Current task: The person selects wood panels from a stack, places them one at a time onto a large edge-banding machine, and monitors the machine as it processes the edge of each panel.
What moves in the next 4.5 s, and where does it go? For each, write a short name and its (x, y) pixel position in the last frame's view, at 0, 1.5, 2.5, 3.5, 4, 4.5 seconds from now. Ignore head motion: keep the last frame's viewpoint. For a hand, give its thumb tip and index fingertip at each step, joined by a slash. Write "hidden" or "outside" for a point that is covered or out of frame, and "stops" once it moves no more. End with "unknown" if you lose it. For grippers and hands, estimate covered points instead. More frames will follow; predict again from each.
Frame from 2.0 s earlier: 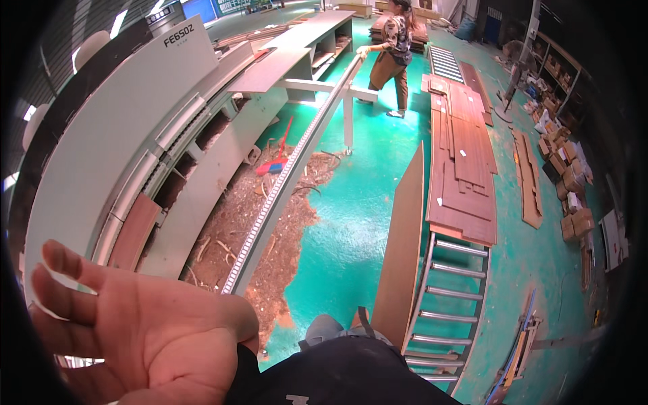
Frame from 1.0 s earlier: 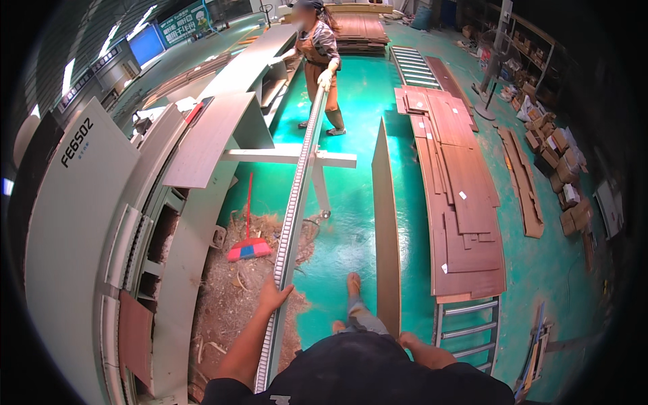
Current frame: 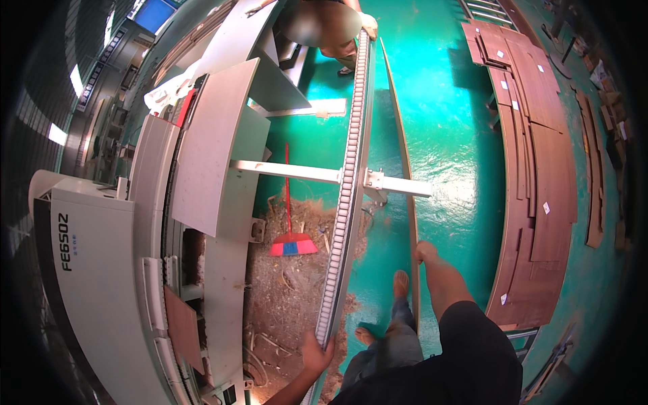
long light-brown board: (409, 187) (385, 270) (413, 267) stops
left hand: (332, 340)/(319, 334) (338, 350)/(324, 336) (321, 391)/(311, 384) outside/(303, 403) outside/(288, 404) (299, 402)/(277, 397)
right hand: (418, 261)/(418, 258) (398, 344)/(405, 344) (416, 393)/(417, 389) outside outside outside

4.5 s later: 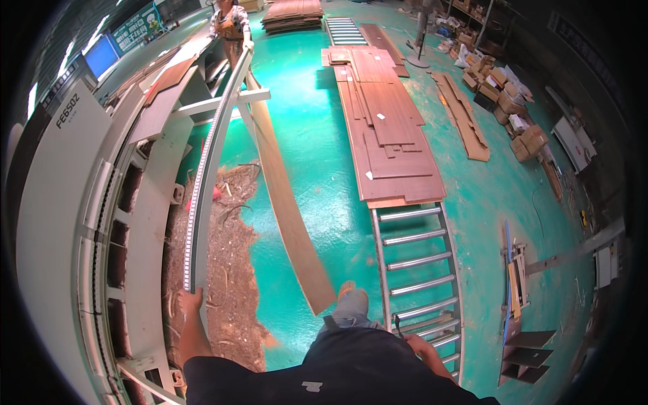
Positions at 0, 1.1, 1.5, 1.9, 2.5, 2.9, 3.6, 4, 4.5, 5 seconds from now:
left hand: (200, 289)/(179, 290) (215, 150)/(206, 154) (214, 151)/(207, 158) (211, 151)/(204, 156) (210, 153)/(203, 160) (209, 152)/(202, 160) (208, 156)/(200, 162) (207, 154)/(198, 162) (218, 147)/(211, 153) (298, 155)/(293, 154)
right hand: (395, 344)/(394, 345) (368, 179)/(374, 184) (361, 153)/(365, 159) (362, 154)/(366, 160) (370, 161)/(373, 166) (369, 165)/(373, 169) (379, 192)/(382, 198) (391, 234)/(393, 241) (375, 229)/(373, 235) (343, 282)/(346, 284)

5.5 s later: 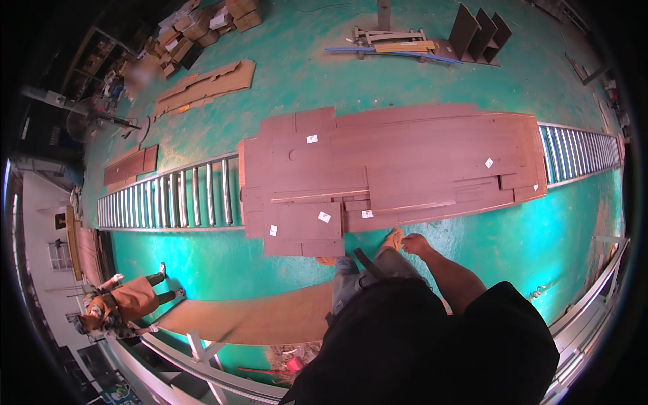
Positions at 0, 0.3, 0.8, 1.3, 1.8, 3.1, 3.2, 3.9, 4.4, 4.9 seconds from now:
notched brown wood panel: (405, 177) (405, 177) (405, 177) (405, 177) (405, 177) (405, 177) (405, 177) (573, 160) (589, 157) (608, 174)
stack of brown wood panels: (390, 167) (390, 167) (443, 164) (471, 163) (505, 160) (568, 156) (569, 157) (580, 153) (588, 153) (608, 153)
left hand: (305, 343)/(307, 346) (310, 306)/(309, 307) (362, 218)/(362, 195) (415, 174)/(411, 151) (444, 172)/(443, 149) (536, 165)/(532, 148) (538, 165)/(533, 148) (557, 158)/(554, 143) (565, 151)/(561, 143) (586, 153)/(582, 149)
right hand: (400, 240)/(400, 242) (423, 223)/(422, 226) (427, 263)/(425, 266) (469, 189)/(483, 186) (489, 175)/(502, 167) unknown

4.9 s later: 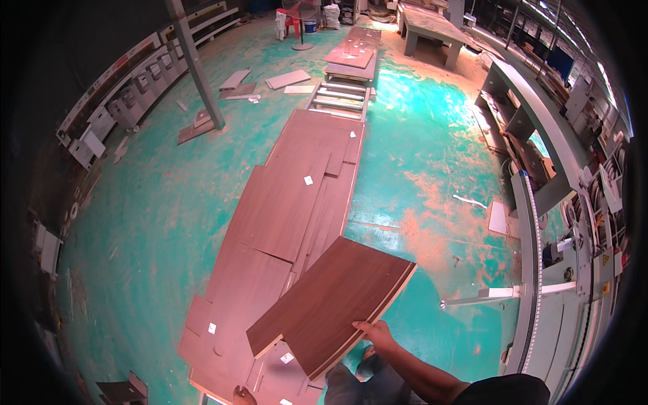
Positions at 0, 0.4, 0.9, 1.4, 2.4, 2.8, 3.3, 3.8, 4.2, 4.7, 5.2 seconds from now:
notched brown wood panel: (332, 302) (489, 159) (506, 92) (509, 86) (559, 118) (574, 134) (581, 169) (590, 202) (594, 212) (593, 229) (592, 250)
left hand: (244, 385)/(236, 384) (309, 234)/(296, 229) (408, 113)/(405, 124) (446, 99)/(444, 107) (536, 126)/(536, 132) (550, 156)/(550, 162) (537, 152)/(535, 159) (550, 176)/(545, 176) (552, 180)/(546, 179) (554, 198)/(548, 198) (564, 222)/(552, 228)
right hand: (357, 325)/(354, 324) (469, 235)/(461, 237) (508, 143)/(498, 148) (515, 132)/(513, 134) (569, 173)/(560, 164) (568, 167)/(564, 175) (571, 226)/(567, 232) (568, 260)/(565, 265) (569, 268)/(565, 272) (568, 294)/(563, 298) (566, 317)/(558, 321)

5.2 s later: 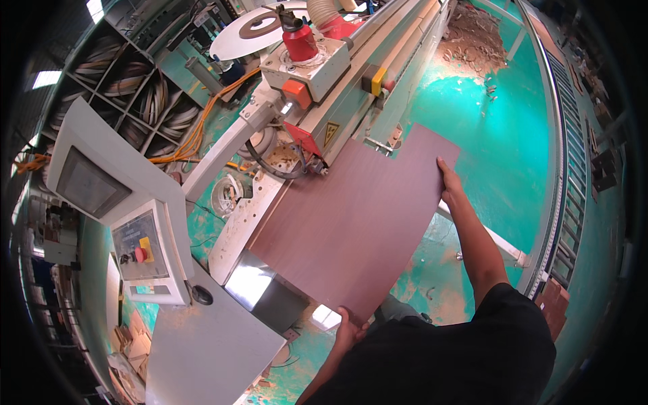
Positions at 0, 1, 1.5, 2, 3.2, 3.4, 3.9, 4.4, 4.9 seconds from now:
notched brown wood panel: (354, 223) (432, 171) (432, 171) (432, 171) hidden hidden hidden hidden hidden
rectangular brown panel with white label: (485, 403) (485, 403) (485, 403) (485, 403) (485, 403) (485, 403) outside outside (506, 376)
left hand: (339, 307)/(370, 310) (335, 301)/(348, 314) (344, 335)/(341, 343) (395, 369)/(388, 371) (472, 402)/(467, 402) outside outside outside (505, 375)/(498, 372)
right hand: (439, 157)/(433, 161) (373, 268)/(363, 274) (388, 363)/(389, 362) outside outside outside outside outside outside

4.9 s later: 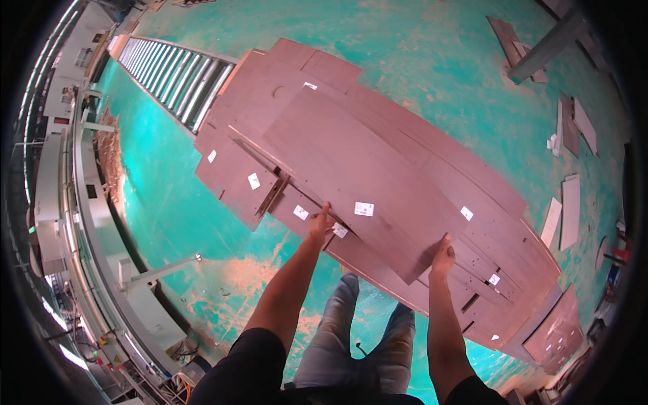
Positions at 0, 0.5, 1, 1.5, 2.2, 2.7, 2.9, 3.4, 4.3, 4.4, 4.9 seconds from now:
rectangular brown panel with white label: (359, 177) (328, 141) (319, 148) (327, 172) (341, 287) (326, 390) outside outside outside outside outside
rectangular brown panel with white label: (268, 111) (298, 121) (329, 132) (334, 159) (332, 293) outside outside outside outside outside outside
left hand: (329, 204)/(328, 214) (342, 200)/(346, 214) (346, 199)/(344, 209) (320, 223)/(327, 228) (295, 332)/(279, 334) outside outside outside outside outside outside
right hand: (449, 236)/(440, 245) (406, 159)/(421, 146) (389, 170)/(410, 152) (391, 208)/(413, 197) (398, 291)/(373, 290) (370, 343)/(348, 344) (320, 370)/(314, 370) outside outside outside outside

